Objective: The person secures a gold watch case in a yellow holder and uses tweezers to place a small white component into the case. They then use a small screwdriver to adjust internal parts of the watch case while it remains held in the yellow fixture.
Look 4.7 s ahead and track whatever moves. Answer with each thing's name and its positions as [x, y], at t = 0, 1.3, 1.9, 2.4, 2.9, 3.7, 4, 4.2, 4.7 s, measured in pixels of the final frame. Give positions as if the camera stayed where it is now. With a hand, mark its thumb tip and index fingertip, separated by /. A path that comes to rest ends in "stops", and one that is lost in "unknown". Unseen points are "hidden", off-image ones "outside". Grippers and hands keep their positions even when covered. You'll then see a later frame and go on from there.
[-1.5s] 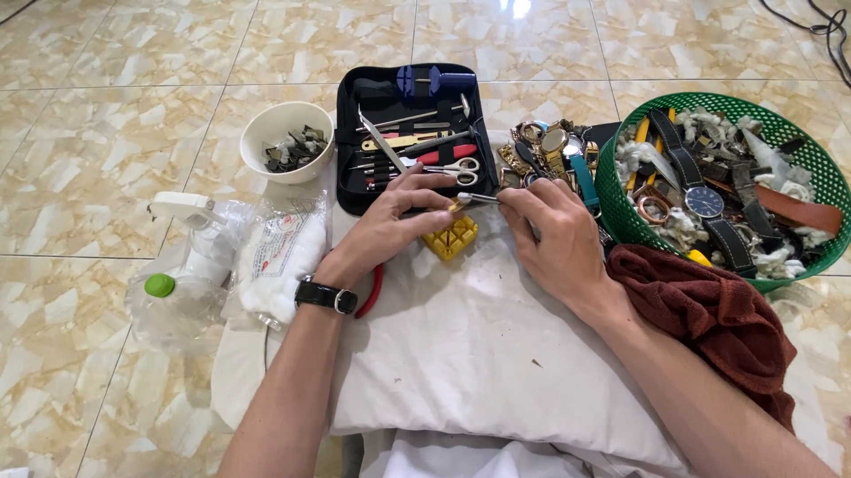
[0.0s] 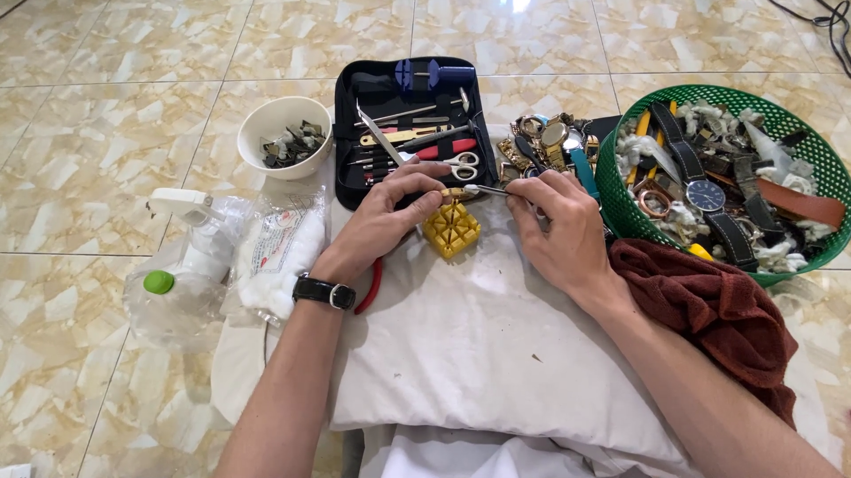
round gold watch case: [456, 194] [453, 197] [456, 210] [453, 224] [456, 217] stops
metal tweezers with cotton tip: [503, 193] [492, 197] [509, 189] [508, 188] [508, 186] [503, 197] [498, 197] [494, 196] [485, 195]
left hand: [443, 196]/[451, 198] [443, 199]/[452, 200] [457, 236]/[456, 225] [462, 251]/[457, 244] [463, 250]/[461, 173] [471, 247]/[456, 167] [470, 247]/[456, 169] [470, 249]/[456, 168] [469, 248]/[454, 162]
right hand: [514, 194]/[506, 188] [505, 202]/[496, 198] [516, 193]/[511, 186] [518, 193]/[510, 184] [519, 191]/[510, 186] [510, 200]/[504, 196] [505, 201]/[499, 194] [502, 200]/[497, 194] [493, 198]/[488, 193]

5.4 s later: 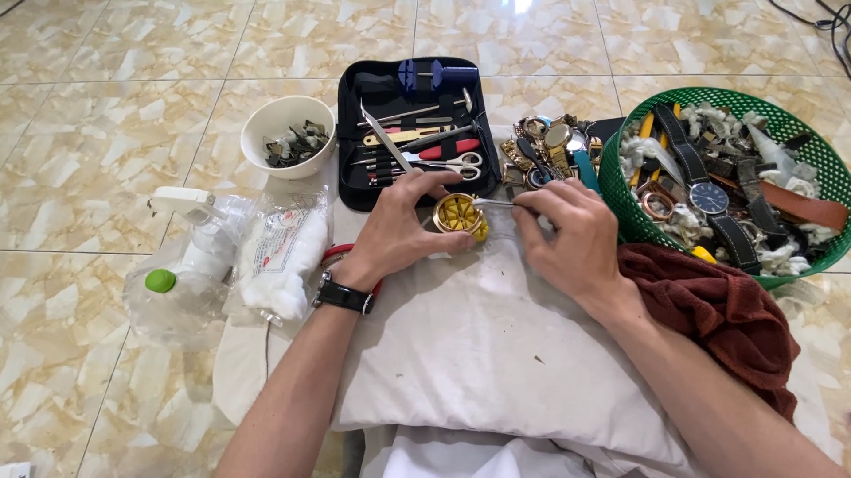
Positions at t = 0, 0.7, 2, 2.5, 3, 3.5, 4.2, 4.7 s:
round gold watch case: [457, 215] [449, 192] [452, 196] [454, 201] [454, 205] stops
metal tweezers with cotton tip: [509, 203] [499, 199] [474, 210] [470, 195] [486, 192] [490, 193] [496, 192] [497, 194]
left hand: [476, 246]/[463, 178] [460, 223]/[449, 163] [465, 223]/[455, 171] [467, 227]/[457, 177] [469, 229]/[449, 185] [470, 228]/[450, 184] stops
right hand: [514, 205]/[513, 205] [508, 203]/[502, 195] [486, 211]/[483, 211] [482, 195]/[478, 197] [496, 191]/[490, 192] [504, 190]/[496, 192] [506, 189]/[502, 191] [505, 193]/[503, 194]

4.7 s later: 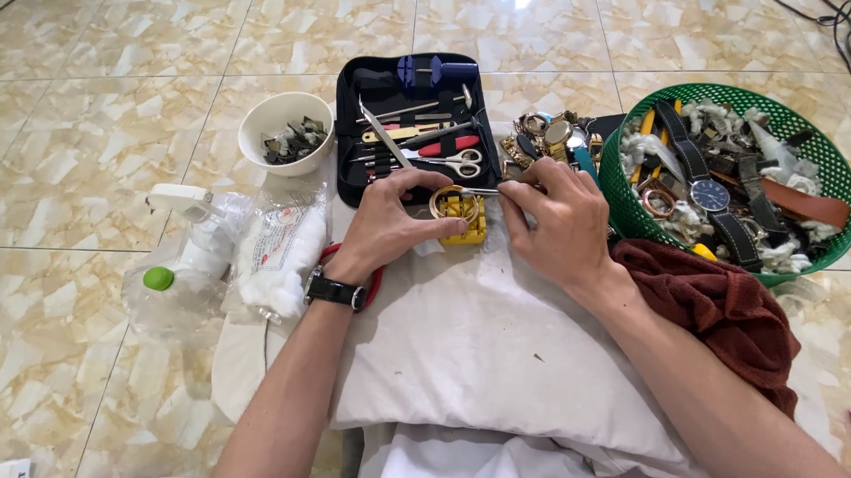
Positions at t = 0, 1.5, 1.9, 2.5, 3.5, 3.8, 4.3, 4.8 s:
round gold watch case: [453, 206] [450, 213] [453, 214] [453, 212] [450, 214] [451, 214] [444, 197] [437, 187]
metal tweezers with cotton tip: [495, 191] [496, 199] [490, 195] [494, 197] [478, 195] [474, 194] [501, 183] [496, 197]
left hand: [468, 229]/[453, 184] [470, 236]/[449, 192] [464, 240]/[457, 192] [471, 237]/[447, 194] [458, 239]/[454, 190] [459, 240]/[457, 189] [455, 218]/[445, 175] [450, 205]/[435, 164]
right hand: [502, 189]/[501, 190] [504, 199]/[502, 197] [500, 196]/[496, 194] [503, 194]/[499, 193] [485, 192]/[484, 192] [483, 193]/[480, 191] [513, 188]/[510, 183] [495, 197]/[495, 196]

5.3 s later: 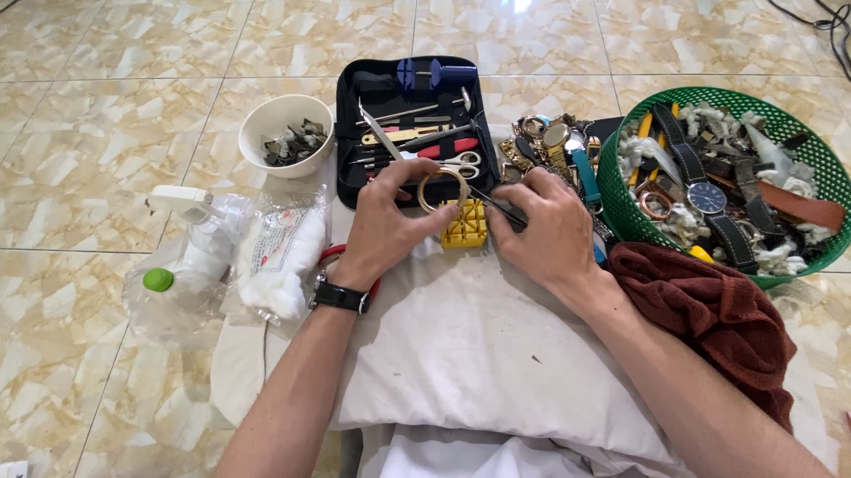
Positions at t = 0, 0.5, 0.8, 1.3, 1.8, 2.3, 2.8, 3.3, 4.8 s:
round gold watch case: [443, 191] [463, 202] [477, 189] [475, 185] [477, 179] [577, 187] [690, 195] [661, 203] [661, 203]
left hand: [454, 213]/[440, 167] [476, 229]/[470, 174] [456, 195]/[445, 172] [461, 210]/[456, 178] [453, 190]/[440, 156] [544, 170]/[531, 158] [669, 181]/[666, 181] [525, 179]/[539, 163] [454, 191]/[463, 181]
right hand: [492, 209]/[497, 199] [481, 209]/[484, 204] [500, 192]/[496, 182] [496, 200]/[491, 187] [498, 199]/[513, 158] [496, 211]/[501, 205] [508, 192]/[509, 178] [508, 205]/[510, 191] [511, 195]/[512, 188]

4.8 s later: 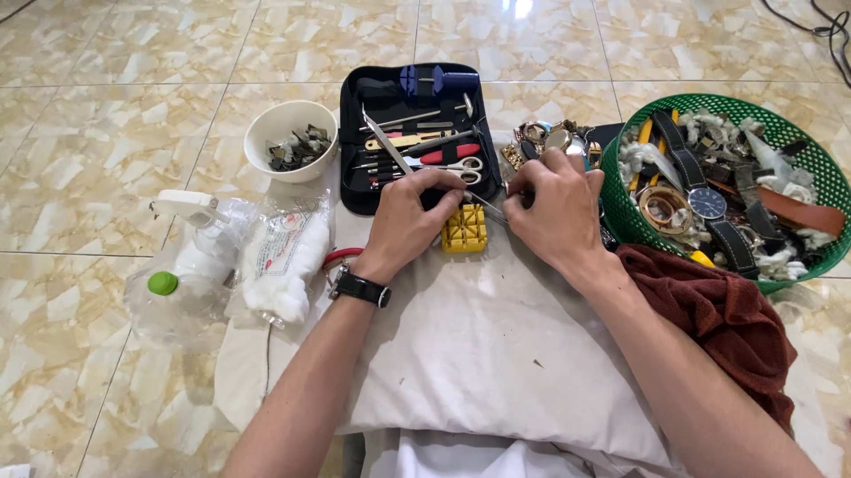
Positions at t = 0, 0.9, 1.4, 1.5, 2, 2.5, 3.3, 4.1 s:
yellow slotted watch holder: [464, 230] [468, 228] [465, 247] [462, 255] [466, 255] [466, 241] [464, 225] [459, 221]
metal tweezers with cotton tip: [495, 208] [491, 203] [487, 203] [488, 203] [496, 210] [497, 208] [496, 218] [481, 227]
small square metal watch case: hidden [460, 225] [463, 244] [462, 252] [463, 253] [462, 240] [458, 218] [454, 220]
left hand: [458, 195]/[467, 185] [409, 197]/[433, 183] [397, 188]/[421, 175] [396, 191]/[418, 173] [468, 289]/[459, 226] [473, 272]/[453, 223] [467, 238]/[442, 208] [473, 241]/[451, 188]
right hand: [514, 199]/[515, 192] [483, 241]/[467, 227] [469, 274]/[454, 205] [468, 277]/[449, 220] [496, 221]/[501, 204] [498, 213]/[501, 210] [491, 224]/[499, 221] [475, 229]/[486, 233]

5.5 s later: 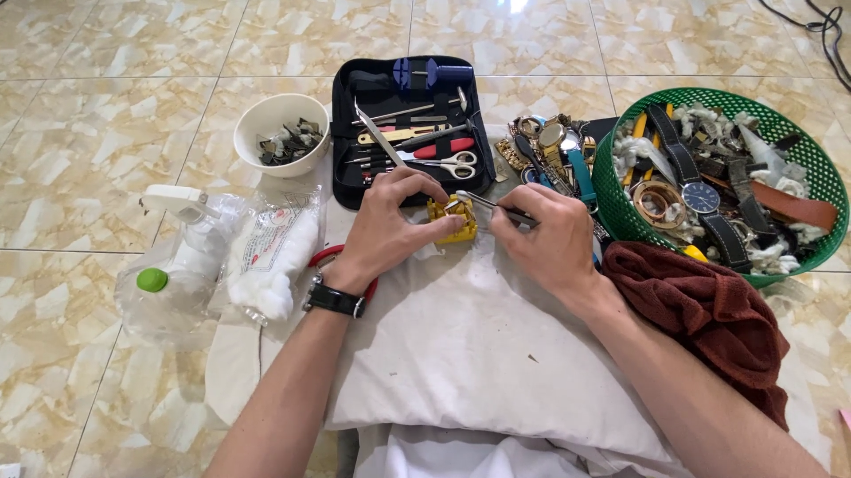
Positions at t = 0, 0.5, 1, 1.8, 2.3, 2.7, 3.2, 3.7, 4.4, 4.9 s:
left hand: [461, 223]/[447, 202] [453, 203]/[448, 202] [444, 205]/[441, 201] [441, 205]/[437, 201] [444, 203]/[434, 204] [443, 222]/[448, 194] [447, 218]/[444, 195] [448, 217]/[442, 197] [449, 219]/[445, 197] [468, 229]/[438, 198]

